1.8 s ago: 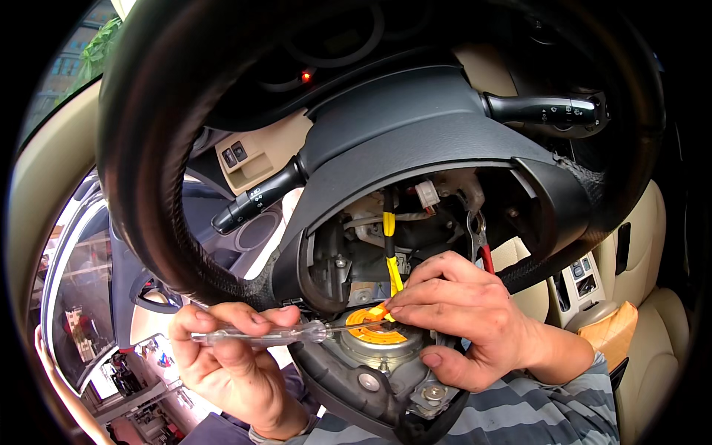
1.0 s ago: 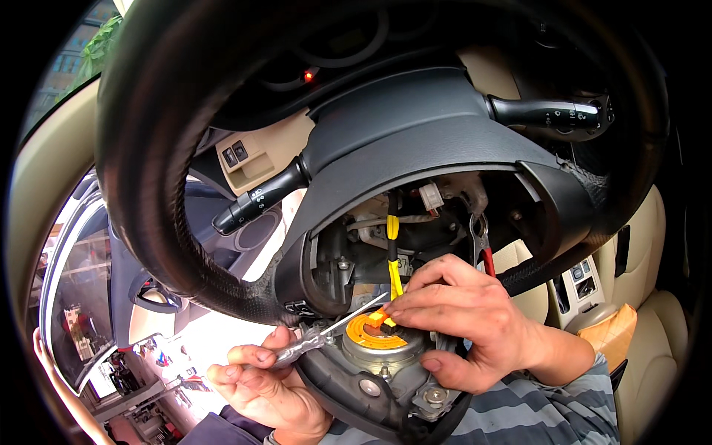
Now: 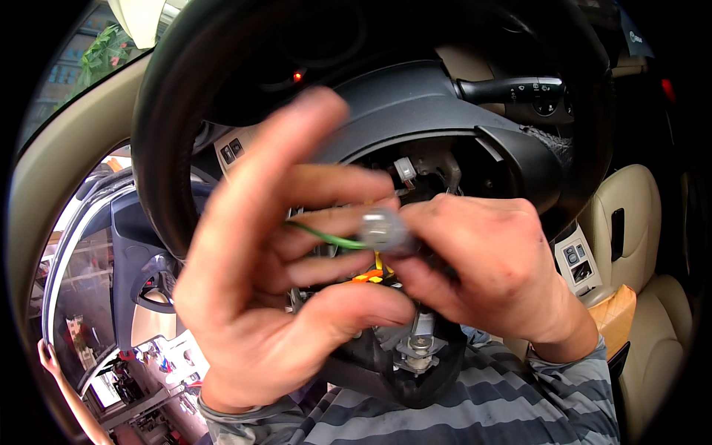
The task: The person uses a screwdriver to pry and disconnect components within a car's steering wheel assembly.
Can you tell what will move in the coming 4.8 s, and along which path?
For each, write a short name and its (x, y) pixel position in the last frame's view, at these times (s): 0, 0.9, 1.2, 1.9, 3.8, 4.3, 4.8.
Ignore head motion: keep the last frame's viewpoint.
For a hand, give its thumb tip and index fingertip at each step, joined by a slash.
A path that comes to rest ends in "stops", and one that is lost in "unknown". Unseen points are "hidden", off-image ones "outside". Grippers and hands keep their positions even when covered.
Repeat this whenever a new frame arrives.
clear-handled tester screwdriver with green wire: (382, 230) (481, 266) (476, 260) (472, 261) (485, 330) (477, 264) (498, 278)
airbag module with yellow label: (389, 350) (374, 335) (374, 334) (374, 337) (375, 333) (374, 338) (383, 346)
left hand: (380, 298)/(282, 130) (340, 355)/(342, 321) (348, 369)/(338, 324) (344, 371)/(338, 329) (343, 351)/(340, 321) (338, 371)/(346, 335) (355, 399)/(345, 368)
right hand: (405, 268)/(407, 230) (447, 296)/(451, 259) (448, 285)/(447, 254) (440, 283)/(447, 260) (431, 342)/(446, 314) (453, 295)/(461, 256) (486, 298)/(472, 271)

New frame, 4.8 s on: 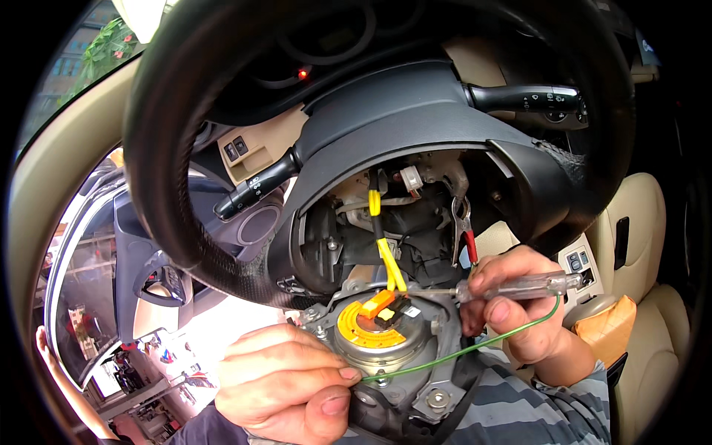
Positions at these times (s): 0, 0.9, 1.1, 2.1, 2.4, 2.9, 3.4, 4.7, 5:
clear-handled tester screwdriver with green wire: (501, 289) (526, 275) (494, 286) (495, 249) (483, 225) (481, 375) (527, 297) (444, 286) (430, 287)
airbag module with yellow label: (384, 350) (407, 342) (406, 342) (397, 352) (385, 362) (393, 337) (387, 337) (392, 337) (393, 337)
red-handled metal alligator clip: (465, 231) (465, 231) (465, 231) (473, 232) (475, 225) (493, 315) hidden hidden hidden
left hand: (353, 405)/(346, 371) (397, 406)/(386, 397) (381, 404)/(365, 392) outside/(396, 393) outside/(382, 401) (429, 426)/(402, 390) outside/(379, 402) (412, 432)/(393, 380) (414, 439)/(394, 381)
right hand: (488, 308)/(475, 281) (543, 313)/(533, 269) (522, 300)/(494, 267) (473, 266)/(494, 269) (459, 251)/(495, 255) (480, 333)/(477, 328) (530, 304)/(524, 285) (496, 287)/(438, 278) (489, 276)/(429, 269)

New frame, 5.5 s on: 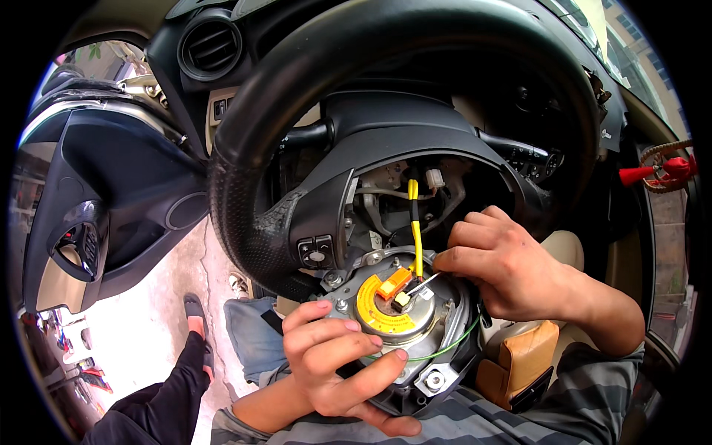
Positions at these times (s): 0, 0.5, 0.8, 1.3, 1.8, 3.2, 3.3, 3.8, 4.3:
clear-handled tester screwdriver with green wire: (432, 277) (439, 283) (441, 277) (440, 283) (458, 272) (448, 296) (447, 295) (453, 277) (439, 270)
left hand: (423, 425)/(398, 362) (404, 405)/(386, 348) (400, 418)/(382, 354) (400, 405)/(382, 349) (397, 421)/(380, 354) (405, 421)/(386, 350) (405, 421)/(387, 349) (411, 409)/(393, 346) (408, 407)/(392, 347)
right hand: (472, 279)/(442, 268) (480, 293)/(448, 273) (485, 283)/(452, 263) (480, 289)/(446, 272) (504, 283)/(472, 258) (489, 318)/(450, 285) (484, 310)/(451, 283) (488, 292)/(467, 269) (480, 279)/(449, 259)

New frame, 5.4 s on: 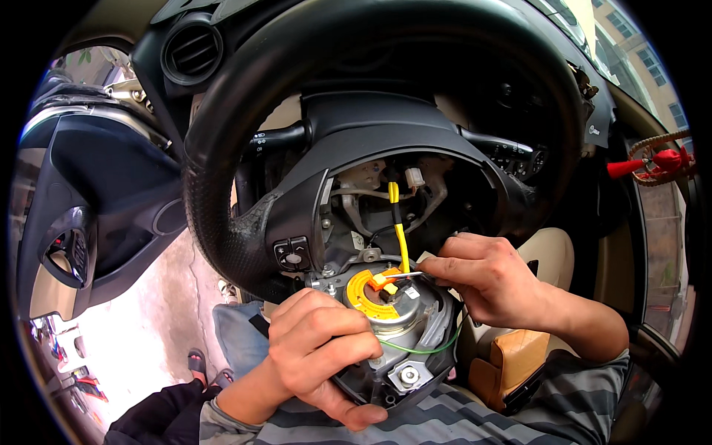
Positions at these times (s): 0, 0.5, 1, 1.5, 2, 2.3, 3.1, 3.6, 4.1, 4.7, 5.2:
clear-handled tester screwdriver with green wire: (418, 274) (418, 275) (453, 304) (480, 342) (403, 362) (392, 348) (322, 314) (313, 315) (333, 301) (320, 326) (314, 315)
left hand: (394, 405)/(372, 346) (395, 401)/(374, 344) (370, 358)/(346, 301) (357, 351)/(334, 330) outside/(318, 362) (384, 438)/(377, 409) (306, 341)/(294, 317) (297, 339)/(290, 309) (303, 331)/(322, 301) (306, 342)/(299, 324) (278, 329)/(286, 301)
right hand: (452, 285)/(426, 267) (444, 284)/(423, 266) (476, 323)/(431, 285) (488, 368)/(459, 293) (421, 340)/(400, 300) (411, 354)/(381, 306) (456, 343)/(459, 311) (463, 340)/(450, 306) (463, 339)/(445, 304) (462, 343)/(443, 311) (417, 387)/(471, 312)

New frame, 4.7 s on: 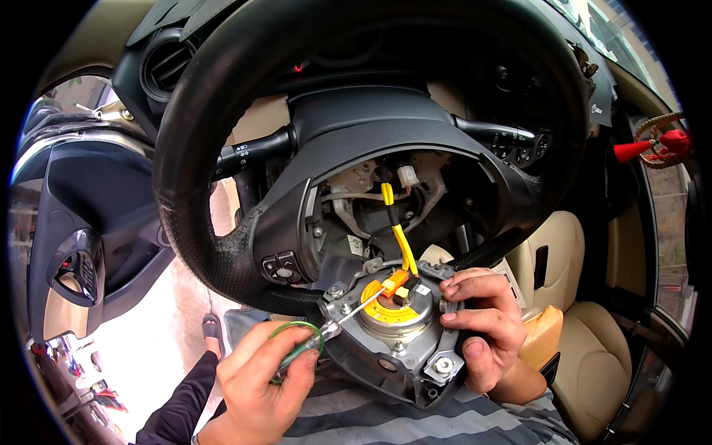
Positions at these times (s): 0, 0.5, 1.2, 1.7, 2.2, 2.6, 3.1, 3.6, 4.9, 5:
clear-handled tester screwdriver with green wire: (320, 336) (310, 328) (396, 229) (386, 218) (394, 211) (386, 211) (448, 287) (535, 299) (484, 365) (484, 364)
airbag module with yellow label: (395, 323) (393, 326) (396, 339) (405, 332) (394, 332) (399, 331) (436, 370) (436, 370) (395, 332) (395, 332)
left hand: (308, 352)/(300, 334) (275, 344)/(282, 316) (391, 281)/(360, 273) (399, 274)/(377, 279) (401, 272)/(379, 259) (393, 263)/(361, 260) (434, 330)/(431, 286) (401, 279)/(393, 283) (409, 269)/(402, 269) (408, 269)/(401, 270)
right hand: (465, 348)/(445, 316) (423, 390)/(474, 317) (422, 344)/(424, 308) (426, 348)/(432, 298) (433, 353)/(428, 313) (451, 363)/(442, 302) (460, 276)/(473, 239) (457, 332)/(472, 287) (443, 356)/(435, 342) (443, 358)/(434, 346)

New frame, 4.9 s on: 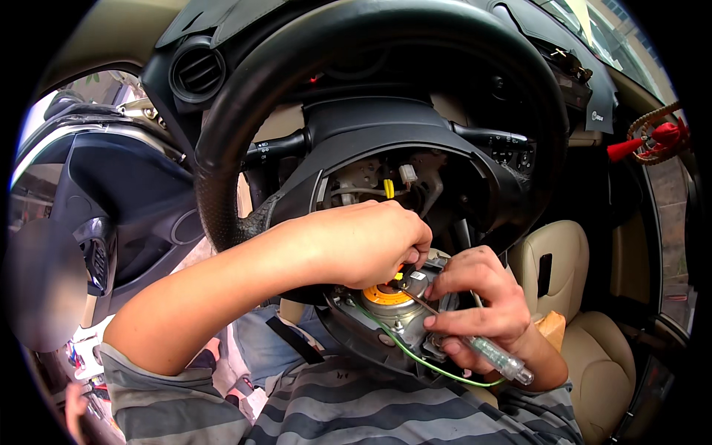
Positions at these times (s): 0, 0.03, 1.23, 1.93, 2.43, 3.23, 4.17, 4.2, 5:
clear-handled tester screwdriver with green wire: (478, 345) (478, 345) (491, 315) (491, 334) (488, 329) hidden (474, 330) (479, 321) (489, 289)
airbag module with yellow label: (395, 314) (395, 314) (408, 314) (405, 312) (399, 313) (413, 295) (374, 316) (380, 313) (405, 313)
left hand: (409, 260)/(403, 260) (409, 260)/(402, 261) (423, 250)/(426, 247) (422, 247)/(428, 246) (422, 250)/(428, 246) (401, 258)/(414, 255) (385, 280)/(387, 262) (383, 279)/(386, 261) (391, 285)/(414, 261)
right hand: (439, 338)/(431, 320) (439, 339)/(430, 324) (447, 309)/(453, 291) (450, 335)/(441, 317) (443, 327)/(437, 303) (463, 273)/(449, 253) (435, 328)/(431, 312) (436, 323)/(431, 305) (436, 306)/(446, 279)

